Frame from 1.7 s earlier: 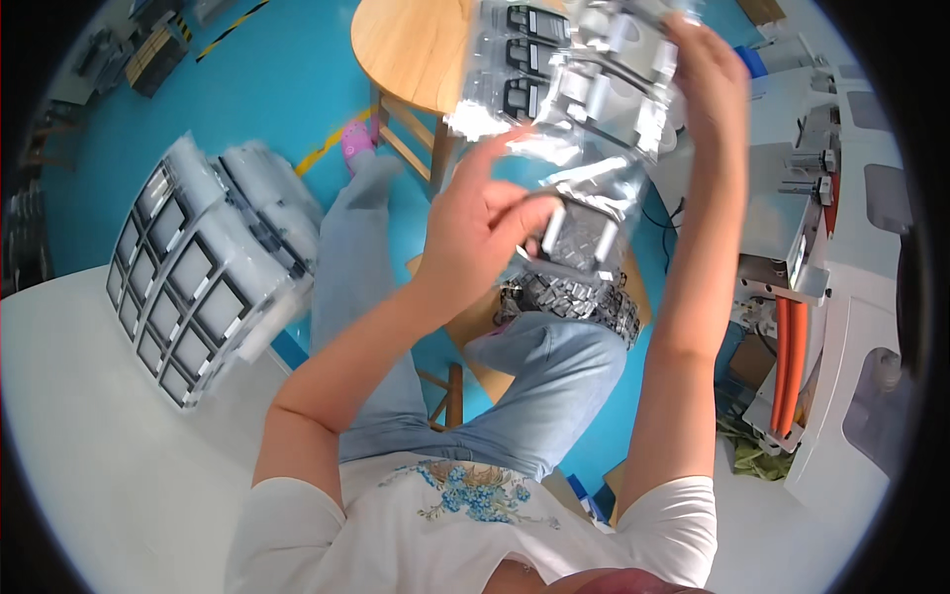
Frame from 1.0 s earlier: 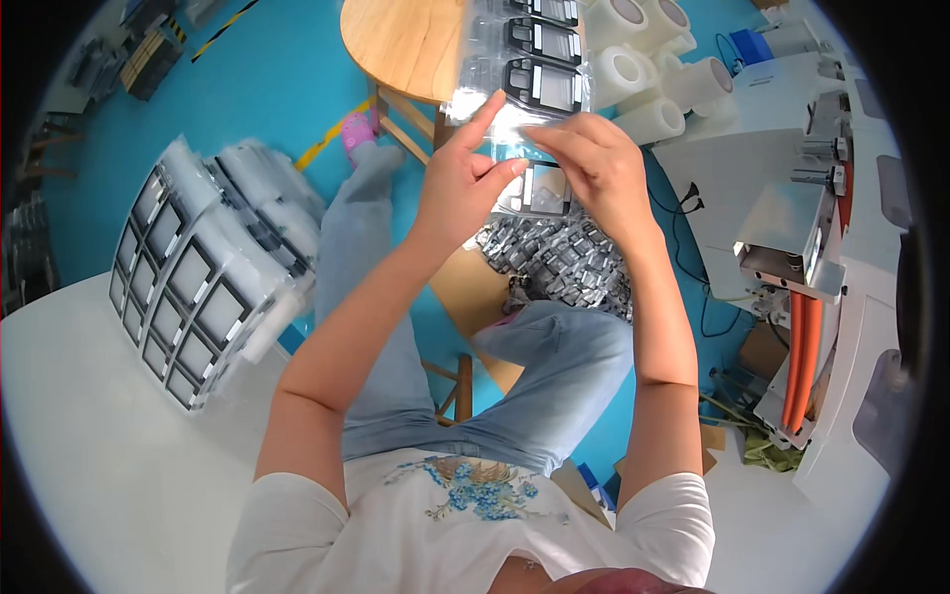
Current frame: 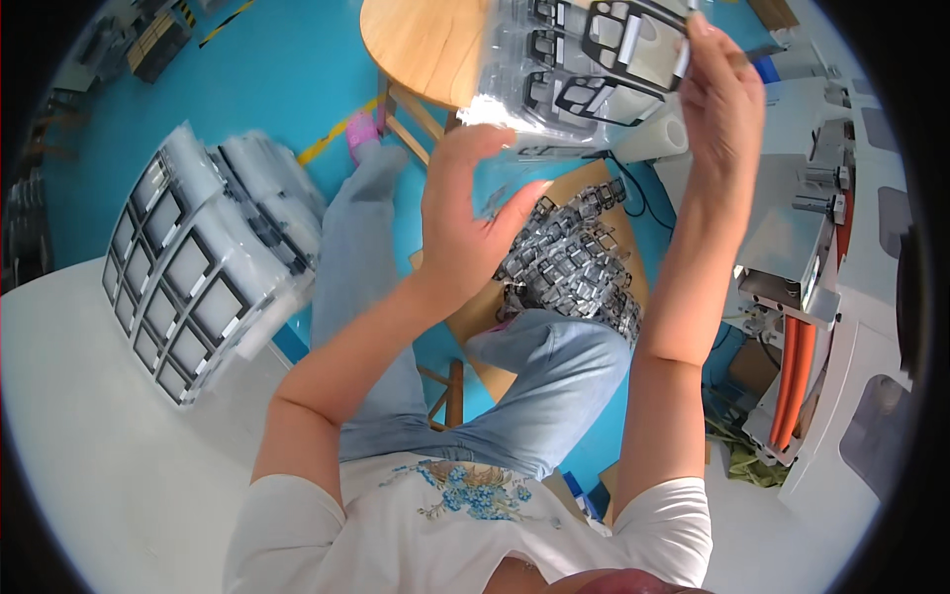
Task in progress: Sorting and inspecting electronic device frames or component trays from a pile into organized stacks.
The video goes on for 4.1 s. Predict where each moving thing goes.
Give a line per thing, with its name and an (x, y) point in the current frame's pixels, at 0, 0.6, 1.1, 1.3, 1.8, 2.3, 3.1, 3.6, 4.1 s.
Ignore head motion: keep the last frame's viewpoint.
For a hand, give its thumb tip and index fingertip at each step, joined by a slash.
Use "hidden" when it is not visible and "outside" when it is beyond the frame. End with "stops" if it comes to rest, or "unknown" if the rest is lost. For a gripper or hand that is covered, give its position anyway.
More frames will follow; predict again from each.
long clear film strip of black device frames: (579, 148) (559, 198) (548, 198) (553, 203) (581, 220) (632, 231) (550, 202) (578, 210) (565, 193)
small thin metal cutter blade: hidden (654, 37) (563, 145) (554, 152) hidden hidden (541, 145) (601, 77) (645, 31)
left hand: (540, 181)/(509, 137) (541, 171)/(520, 126) (531, 174)/(512, 109) (537, 176)/(514, 107) (546, 207)/(535, 144) (586, 227)/(561, 152) (537, 180)/(514, 108) (544, 221)/(538, 153) (526, 169)/(510, 107)
right hand: (725, 39)/(713, 42) (619, 20)/(622, 40) (590, 165)/(581, 143) (570, 170)/(553, 147) (592, 238)/(600, 228) (707, 17)/(697, 23) (561, 166)/(547, 145) (602, 225)/(610, 214) (608, 24)/(611, 32)

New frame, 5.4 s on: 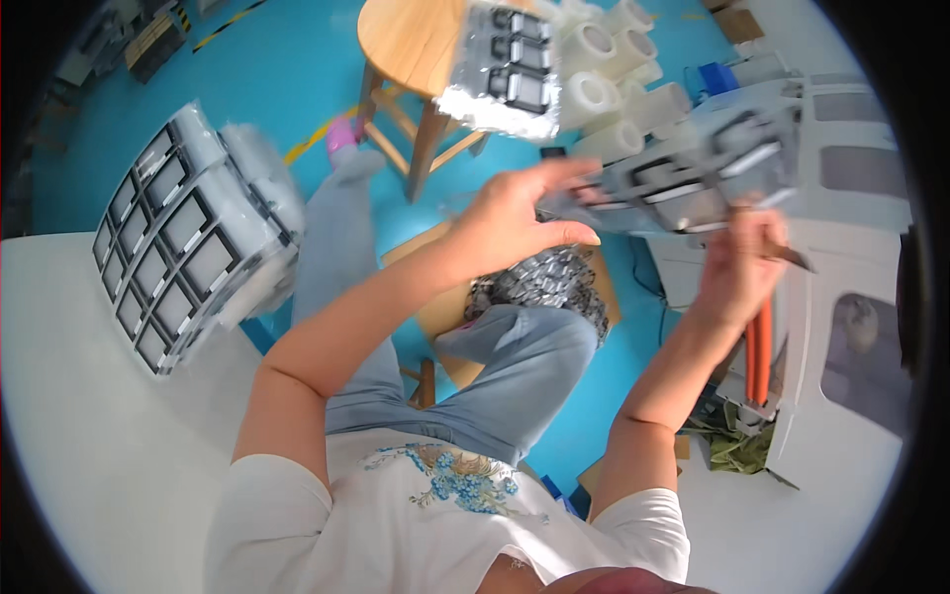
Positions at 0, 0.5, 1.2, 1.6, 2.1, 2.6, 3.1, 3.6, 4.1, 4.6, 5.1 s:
long clear film strip of black device frames: (638, 193) (613, 200) (574, 212) (512, 176) (502, 179) (503, 180) (536, 183) (504, 173) (502, 177) (555, 190) (499, 177)
small thin metal cutter blade: (790, 257) hidden hidden (583, 51) (525, 130) hidden hidden hidden (513, 133) (718, 155) (692, 164)

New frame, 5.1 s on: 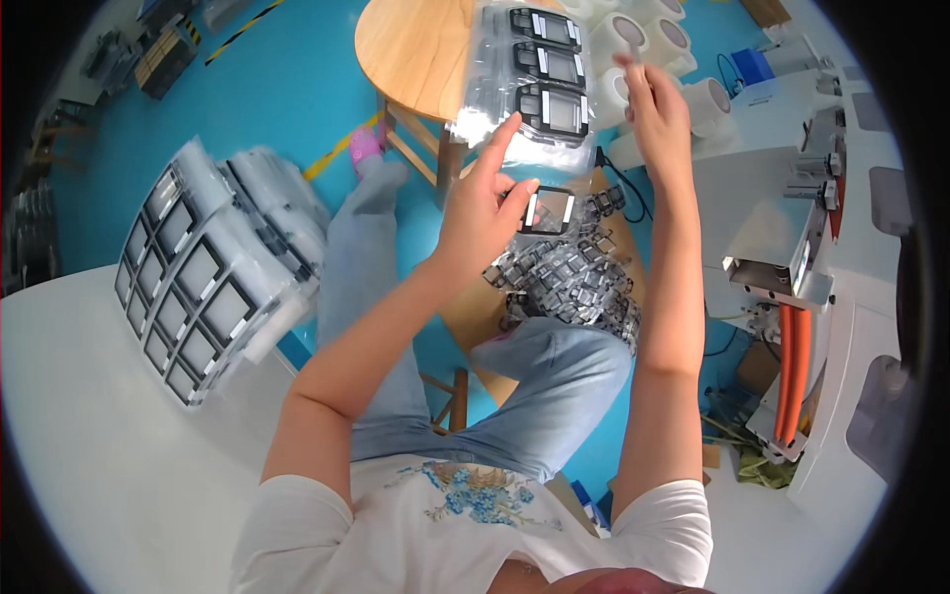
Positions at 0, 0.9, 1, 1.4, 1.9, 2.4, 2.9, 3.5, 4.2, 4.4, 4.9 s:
long clear film strip of black device frames: (543, 209) (577, 233) (586, 215) (567, 203) (559, 211) (574, 223) (560, 207) (551, 218) (697, 309) (820, 481) (627, 241)
small thin metal cutter blade: (762, 219) (708, 233) (702, 235) (640, 49) (560, 158) (607, 88) (641, 36) (535, 158) hidden (889, 321) (767, 135)
left hand: (541, 191)/(521, 126) (545, 218)/(530, 147) (544, 233)/(541, 175) (548, 194)/(527, 131) (540, 196)/(523, 126) (539, 215)/(532, 139) (542, 181)/(523, 119) (538, 193)/(524, 122) (658, 285)/(661, 267) unknown
right hand: (627, 73)/(626, 66) (601, 248)/(608, 226) (652, 216)/(656, 209) (619, 36)/(630, 42) (579, 175)/(567, 157) (604, 248)/(617, 218) (613, 32)/(616, 37) (565, 182)/(547, 160) unknown

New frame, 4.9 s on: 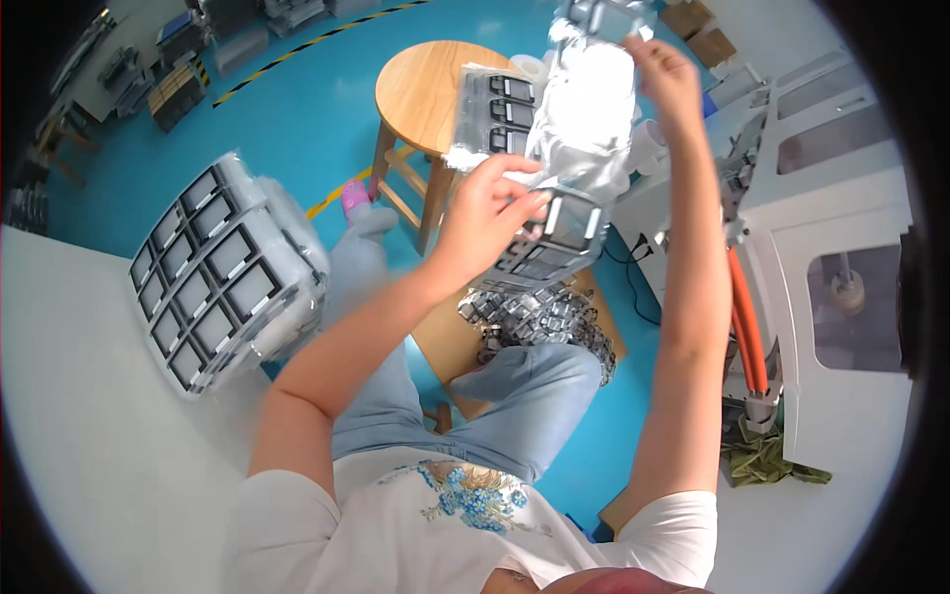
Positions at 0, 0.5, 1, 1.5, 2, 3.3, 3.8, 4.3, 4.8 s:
long clear film strip of black device frames: (567, 215) (518, 217) (515, 222) (531, 227) (522, 215) (652, 237) (679, 307) (697, 381) (527, 233)
small thin metal cutter blade: (657, 129) (579, 101) (512, 178) (543, 128) (567, 89) (848, 180) (750, 132) (669, 112) (612, 104)
left hand: (549, 201)/(540, 168) (501, 208)/(486, 160) (502, 209)/(488, 157) (511, 225)/(498, 170) (507, 197)/(489, 153) (612, 223)/(606, 224) unknown
right hand: (636, 41)/(630, 49) (571, 112)/(568, 111) (524, 188)/(515, 176) (553, 243)/(560, 230) (555, 88)/(556, 94) (816, 126)/(805, 119) unknown

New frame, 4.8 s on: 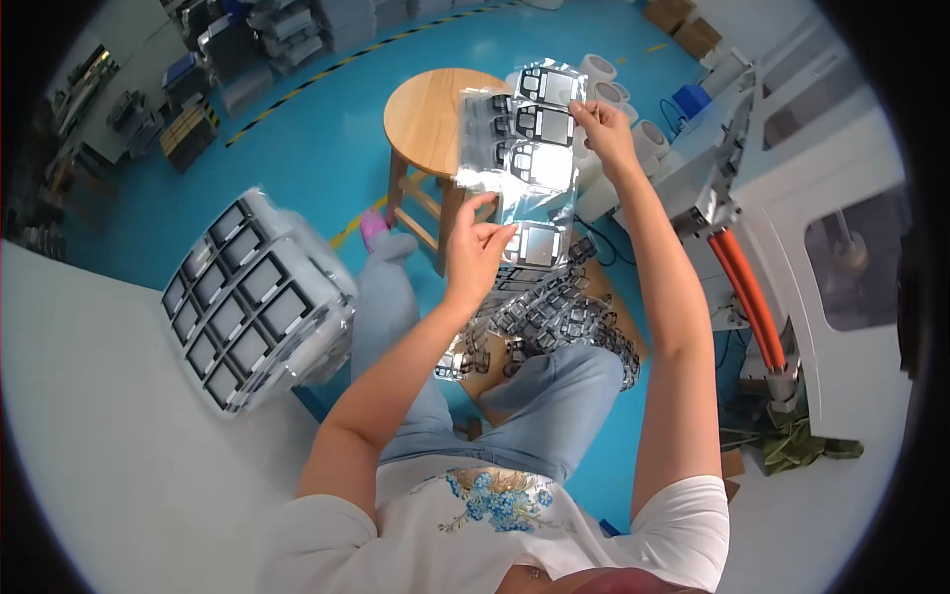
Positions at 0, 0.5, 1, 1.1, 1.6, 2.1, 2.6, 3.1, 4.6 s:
long clear film strip of black device frames: (534, 241) (524, 234) (519, 232) (519, 233) (526, 238) (541, 207) (529, 223) stops
small thin metal cutter blade: (597, 111) (558, 156) (519, 193) (516, 194) (579, 212) (633, 83) (591, 129) (554, 171) hidden
left hand: (513, 228)/(492, 198) (506, 225)/(486, 181) (505, 218)/(487, 173) (506, 219)/(488, 174) (507, 227)/(493, 178) (513, 228)/(511, 227) (514, 222)/(508, 202) (506, 218)/(491, 175) (507, 221)/(489, 179)
right hand: (569, 102)/(571, 116) (565, 165)/(559, 163) (526, 199)/(522, 190) (525, 202)/(519, 191) (586, 222)/(589, 213) (600, 77)/(598, 89) (569, 82)/(572, 95) (561, 179)/(552, 168) (567, 127)/(565, 127)

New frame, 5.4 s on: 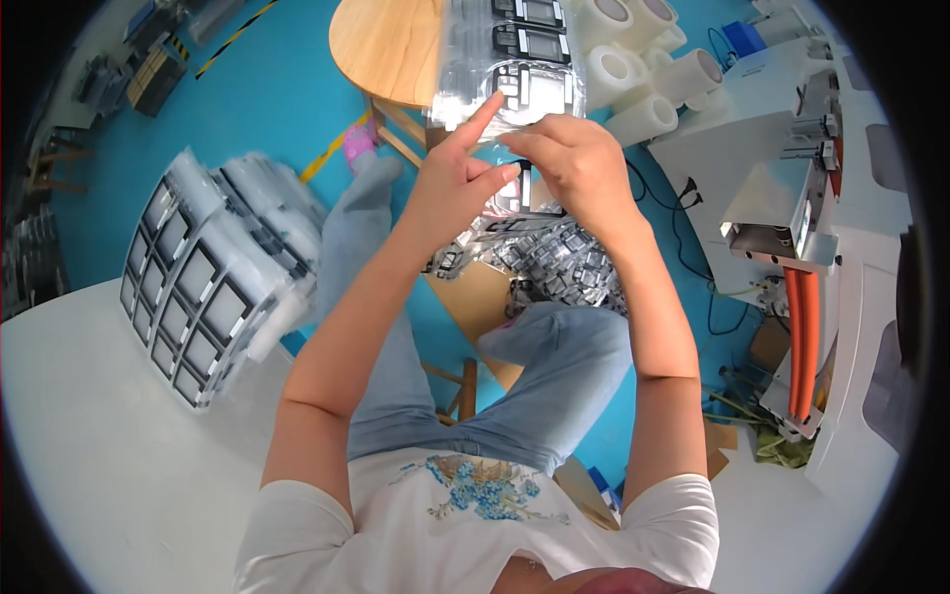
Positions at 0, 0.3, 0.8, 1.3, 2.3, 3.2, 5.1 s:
long clear film strip of black device frames: (522, 196) (535, 205) (550, 197) (542, 186) (590, 209) (532, 190) (640, 328)
small thin metal cutter blade: (506, 141) (617, 166) (592, 147) (562, 125) hidden (526, 139) hidden
left hand: (512, 174)/(493, 103) (516, 190)/(504, 114) (517, 188)/(504, 139) (519, 166)/(490, 100) (535, 218)/(532, 180) (517, 173)/(502, 98) (631, 318)/(633, 300)
right hand: (540, 155)/(517, 138) (627, 184)/(632, 172) outside/(628, 3) (585, 144)/(576, 125) (709, 41)/(692, 35) (549, 153)/(534, 134) unknown

